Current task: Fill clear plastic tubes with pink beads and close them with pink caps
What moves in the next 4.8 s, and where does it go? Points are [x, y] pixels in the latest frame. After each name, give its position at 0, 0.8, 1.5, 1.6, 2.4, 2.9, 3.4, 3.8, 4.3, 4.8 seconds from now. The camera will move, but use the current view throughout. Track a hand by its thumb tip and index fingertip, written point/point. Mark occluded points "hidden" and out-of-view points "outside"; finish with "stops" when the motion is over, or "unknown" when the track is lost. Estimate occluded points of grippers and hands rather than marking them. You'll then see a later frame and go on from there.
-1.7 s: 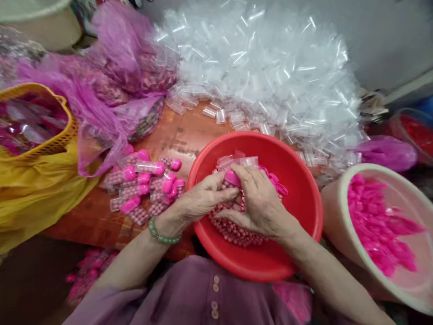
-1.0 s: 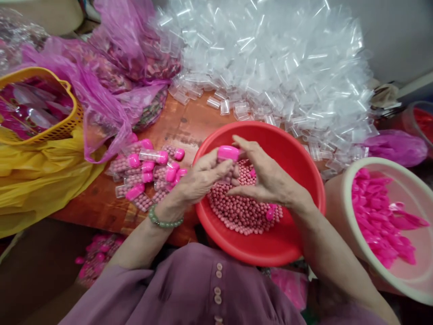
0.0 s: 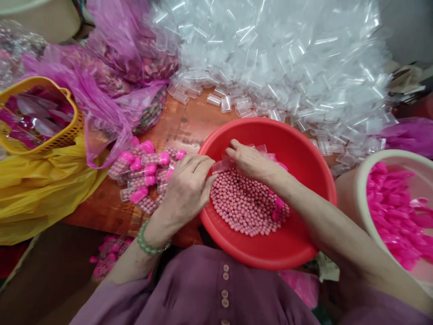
clear plastic tube: [218, 168] [236, 167] [237, 172] [238, 172] [230, 172] [231, 172] [233, 167] [227, 164] [230, 175] [240, 186]
clear plastic tube: hidden [251, 170] [253, 172] [253, 171] [258, 179] [236, 208] [242, 204] [265, 195] [274, 185] [273, 185]
left hand: [216, 174]/[218, 165] [234, 168]/[235, 170] [243, 181]/[244, 165] [239, 176]/[240, 167] [226, 173]/[223, 176] [225, 175]/[227, 175] [223, 180]/[228, 177] [221, 170]/[219, 174] [228, 178]/[226, 181] unknown
right hand: [236, 159]/[227, 157] [246, 176]/[241, 162] [250, 176]/[245, 166] [253, 176]/[251, 168] [262, 184]/[256, 187] [242, 217]/[236, 220] [248, 223]/[233, 214] [261, 206]/[253, 196] [271, 197]/[263, 183] [273, 193]/[263, 181]

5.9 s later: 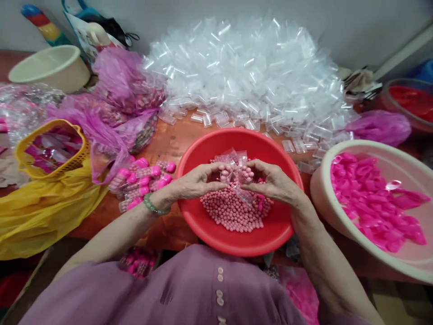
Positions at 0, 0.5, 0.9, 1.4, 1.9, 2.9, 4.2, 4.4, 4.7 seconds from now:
clear plastic tube: [226, 175] [208, 168] [206, 165] [204, 167] [204, 170] [209, 174] [207, 168] [202, 164] [199, 162]
clear plastic tube: [246, 175] [223, 196] [219, 210] [216, 212] hidden hidden hidden hidden hidden
pink plastic cap: hidden hidden hidden hidden hidden hidden [235, 170] [221, 165] [217, 163]
left hand: [227, 186]/[238, 170] [208, 171]/[219, 162] [209, 169]/[216, 160] [209, 166]/[215, 166] [211, 185]/[217, 172] [213, 187]/[221, 173] [220, 175]/[218, 170] [218, 169]/[214, 165] [215, 167]/[216, 158]
right hand: [240, 187]/[241, 173] [228, 209]/[223, 210] [220, 216]/[213, 216] [228, 213]/[215, 215] [210, 180]/[212, 166] [211, 176]/[227, 168] [237, 176]/[242, 175] [222, 173]/[224, 173] [218, 174]/[218, 172]

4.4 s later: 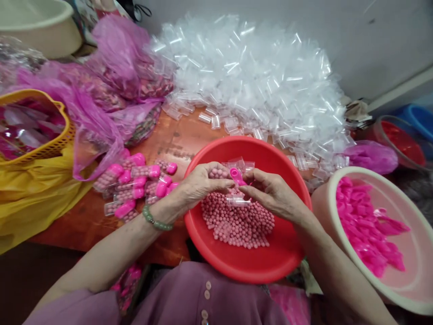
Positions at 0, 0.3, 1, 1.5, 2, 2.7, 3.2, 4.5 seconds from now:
pink plastic cap: [237, 177] [233, 175] [239, 177] [234, 181] [232, 171] [234, 172] [242, 162] [218, 171]
left hand: [238, 184]/[231, 177] [235, 181]/[235, 170] [239, 185]/[242, 178] [238, 179]/[236, 175] [236, 179]/[239, 169] [235, 177]/[241, 166] [241, 186]/[242, 182] [234, 186]/[227, 195]
right hand: [238, 187]/[238, 186] [235, 188]/[232, 184] [237, 184]/[232, 177] [239, 176]/[234, 183] [227, 186]/[233, 159] [231, 180]/[227, 158] [241, 167]/[240, 151] [215, 193]/[216, 162]

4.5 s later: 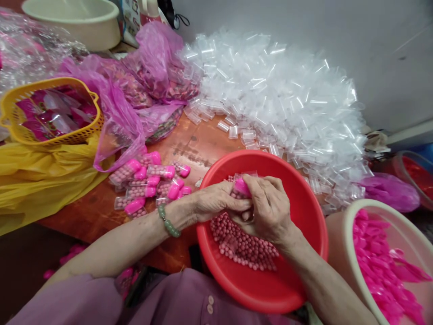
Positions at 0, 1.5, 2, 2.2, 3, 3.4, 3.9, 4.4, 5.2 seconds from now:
clear plastic tube: [237, 193] [174, 179] hidden hidden hidden hidden hidden hidden hidden
clear plastic tube: hidden [231, 235] [246, 218] [252, 218] [251, 198] [250, 199] [254, 198] [247, 194] [251, 216]
pink plastic cap: hidden hidden hidden hidden [267, 205] [271, 208] [291, 198] [261, 198] [262, 200]
left hand: [262, 206]/[248, 212] [203, 160]/[204, 159] [239, 226]/[246, 194] [252, 228]/[262, 202] [262, 207]/[254, 200] [266, 213]/[262, 204] [268, 211]/[265, 202] [262, 204]/[257, 198] [265, 226]/[264, 230]
right hand: [232, 206]/[241, 176] [238, 247]/[223, 243] [244, 226]/[234, 212] [248, 228]/[244, 223] [273, 217]/[265, 220] [268, 215]/[267, 208] [324, 191]/[334, 181] [260, 205]/[254, 187] [266, 207]/[261, 202]

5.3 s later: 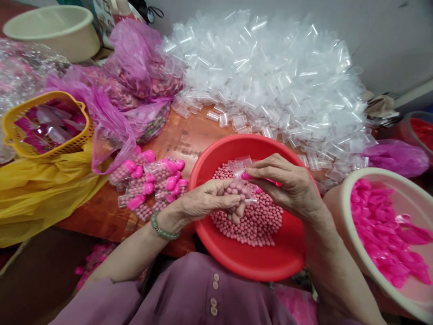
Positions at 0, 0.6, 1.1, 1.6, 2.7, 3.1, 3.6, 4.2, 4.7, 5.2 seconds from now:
clear plastic tube: [236, 191] [234, 188] [230, 187] [238, 183] [236, 186] [236, 182] [234, 183] [232, 181] [232, 183] [235, 187]
pink plastic cap: [246, 175] [240, 173] [237, 170] [252, 164] [250, 166] [248, 169] [246, 174] [256, 186] [243, 174] [249, 173]
left hand: [246, 200]/[247, 204] [244, 197]/[248, 191] [237, 178]/[239, 191] [249, 193]/[252, 188] [250, 199]/[254, 192] [249, 191]/[247, 190] [248, 190]/[246, 191] [245, 187]/[240, 192] [249, 188]/[239, 193] [241, 184]/[241, 191]
right hand: [251, 181]/[245, 178] [241, 174]/[240, 169] [237, 170]/[237, 171] [253, 161]/[253, 158] [250, 167]/[248, 160] [249, 171]/[248, 164] [250, 175]/[245, 169] [256, 178]/[244, 175] [249, 177]/[241, 170] [254, 177]/[244, 173]

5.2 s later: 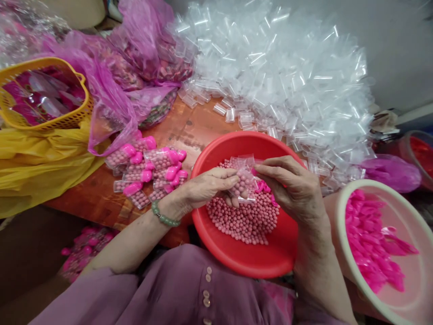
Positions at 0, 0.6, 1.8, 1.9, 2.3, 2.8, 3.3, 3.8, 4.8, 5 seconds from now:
clear plastic tube: [239, 184] [243, 183] [236, 177] [236, 177] [236, 176] [234, 173] [232, 175] [234, 179] [154, 161] [141, 158]
pink plastic cap: [255, 172] [248, 167] [243, 163] [241, 163] [240, 162] [238, 160] [236, 164] [238, 167] [161, 152] [147, 149]
left hand: [248, 181]/[245, 188] [254, 191]/[253, 189] [245, 177]/[245, 182] [246, 178]/[244, 183] [242, 176]/[242, 182] [242, 172]/[241, 179] [242, 177]/[241, 183] [245, 180]/[241, 185] unknown
right hand: [259, 176]/[250, 171] [251, 166]/[251, 162] [248, 160]/[247, 163] [248, 160]/[248, 162] [244, 160]/[245, 161] [225, 188]/[235, 153] [227, 187]/[232, 155] [227, 187]/[233, 157] [247, 200]/[244, 182] [247, 203]/[245, 194]

